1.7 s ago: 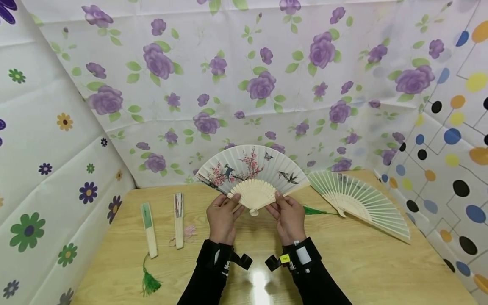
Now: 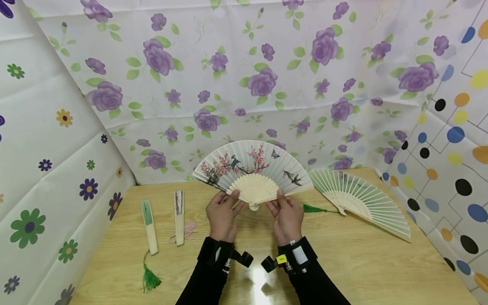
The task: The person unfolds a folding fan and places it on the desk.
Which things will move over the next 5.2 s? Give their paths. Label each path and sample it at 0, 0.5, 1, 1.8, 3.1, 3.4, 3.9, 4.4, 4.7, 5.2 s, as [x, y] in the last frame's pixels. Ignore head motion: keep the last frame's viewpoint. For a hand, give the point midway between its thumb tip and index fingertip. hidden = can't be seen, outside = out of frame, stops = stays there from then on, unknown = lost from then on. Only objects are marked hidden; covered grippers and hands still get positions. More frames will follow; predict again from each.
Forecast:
white folding fan with birds and blossoms: [253, 171] [251, 171] [251, 170] [251, 167] [296, 203] [303, 220] [303, 222] [305, 224] stops
left hand: [234, 191] [230, 194] [227, 195] [228, 194] [266, 210] [271, 219] [271, 220] [274, 224] stops
right hand: [274, 191] [271, 190] [273, 191] [273, 190] [313, 228] [322, 243] [323, 245] [322, 248] [322, 253] [322, 254]

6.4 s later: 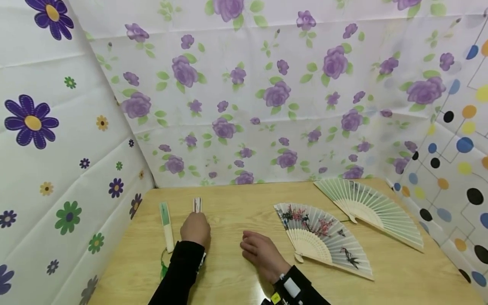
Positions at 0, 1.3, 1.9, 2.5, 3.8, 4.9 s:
white folding fan with red blossoms and grey landscape: [197, 220] [236, 217] [259, 222] [260, 218] [261, 211] [260, 205]
left hand: [203, 222] [234, 212] [259, 216] [261, 213] [258, 208] [251, 205]
right hand: [243, 234] [247, 204] [255, 209] [257, 210] [258, 208] [262, 210]

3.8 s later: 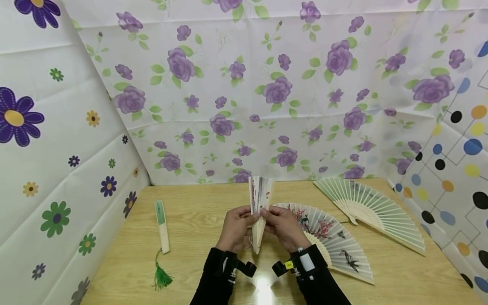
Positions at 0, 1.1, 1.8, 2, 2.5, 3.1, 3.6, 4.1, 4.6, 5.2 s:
white folding fan with red blossoms and grey landscape: [259, 212] [258, 206] [256, 201] [256, 201] [256, 200] [257, 199] [257, 197] [257, 195] stops
left hand: [257, 209] [250, 206] [244, 203] [244, 203] [243, 202] [242, 201] [242, 200] stops
right hand: [257, 209] [261, 210] [267, 208] [266, 208] [268, 207] [268, 207] [270, 207] [272, 207] stops

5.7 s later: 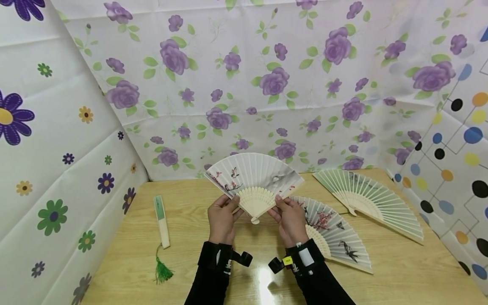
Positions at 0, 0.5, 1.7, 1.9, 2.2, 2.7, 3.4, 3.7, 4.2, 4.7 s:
white folding fan with red blossoms and grey landscape: [255, 183] [255, 180] [255, 177] [255, 176] [254, 175] [257, 172] [256, 179] [245, 218] [246, 245] [243, 250]
left hand: [236, 193] [235, 191] [233, 191] [234, 192] [233, 192] [235, 195] [230, 197] [214, 223] [214, 249] [210, 256]
right hand: [273, 196] [278, 198] [278, 196] [278, 196] [278, 196] [281, 194] [279, 200] [269, 250] [268, 283] [266, 287]

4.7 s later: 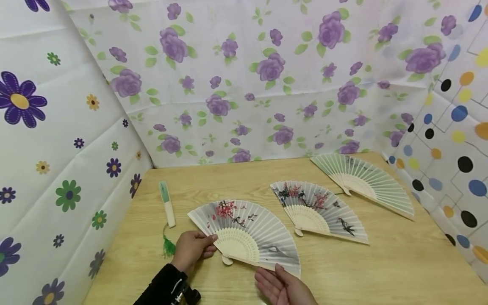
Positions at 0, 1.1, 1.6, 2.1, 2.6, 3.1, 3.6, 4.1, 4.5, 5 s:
green folding fan with green tassel: [167, 203] [160, 206] [166, 208] [177, 203] [215, 186] [229, 188] [231, 187] [231, 185] [234, 183] [234, 181]
left hand: [213, 235] [163, 191] [168, 211] [180, 203] [213, 186] [229, 189] stops
right hand: [265, 261] [233, 190] [203, 197] unknown

